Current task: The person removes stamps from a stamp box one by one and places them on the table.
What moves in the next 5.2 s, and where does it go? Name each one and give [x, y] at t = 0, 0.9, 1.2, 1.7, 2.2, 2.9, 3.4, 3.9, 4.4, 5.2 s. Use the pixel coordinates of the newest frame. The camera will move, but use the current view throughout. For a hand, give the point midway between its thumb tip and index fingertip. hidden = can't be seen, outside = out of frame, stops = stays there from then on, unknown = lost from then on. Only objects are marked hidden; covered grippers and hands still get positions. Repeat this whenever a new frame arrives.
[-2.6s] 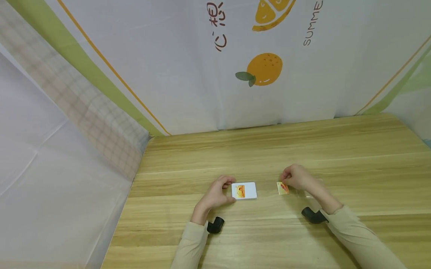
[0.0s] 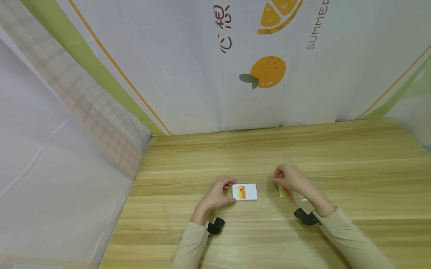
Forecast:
right hand: [271, 181] [266, 181] [266, 181] [262, 180] [259, 179] [255, 180] [252, 182] [250, 182] [248, 184] [243, 187]

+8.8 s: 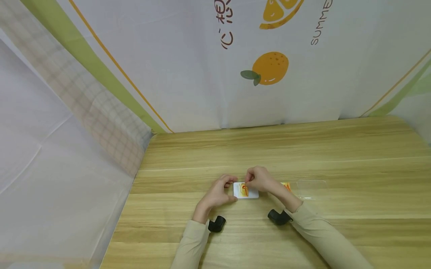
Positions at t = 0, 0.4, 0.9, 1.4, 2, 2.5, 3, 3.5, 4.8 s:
yellow and orange stamp: [244, 191] [245, 190] [248, 189] [250, 188] [255, 187] [259, 185] [261, 185] [264, 185] [269, 185]
right hand: [245, 185] [246, 185] [249, 184] [251, 183] [255, 181] [258, 180] [260, 180] [264, 179] [269, 179]

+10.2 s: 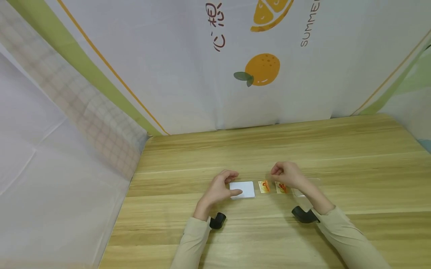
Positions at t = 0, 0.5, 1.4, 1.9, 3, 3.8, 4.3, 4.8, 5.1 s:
left hand: [237, 183] [242, 182] [254, 180] [261, 180] [282, 180] [297, 183] [297, 184] [295, 186] [295, 189]
right hand: [269, 177] [272, 178] [280, 177] [288, 177] [303, 177] [311, 181] [312, 185] stops

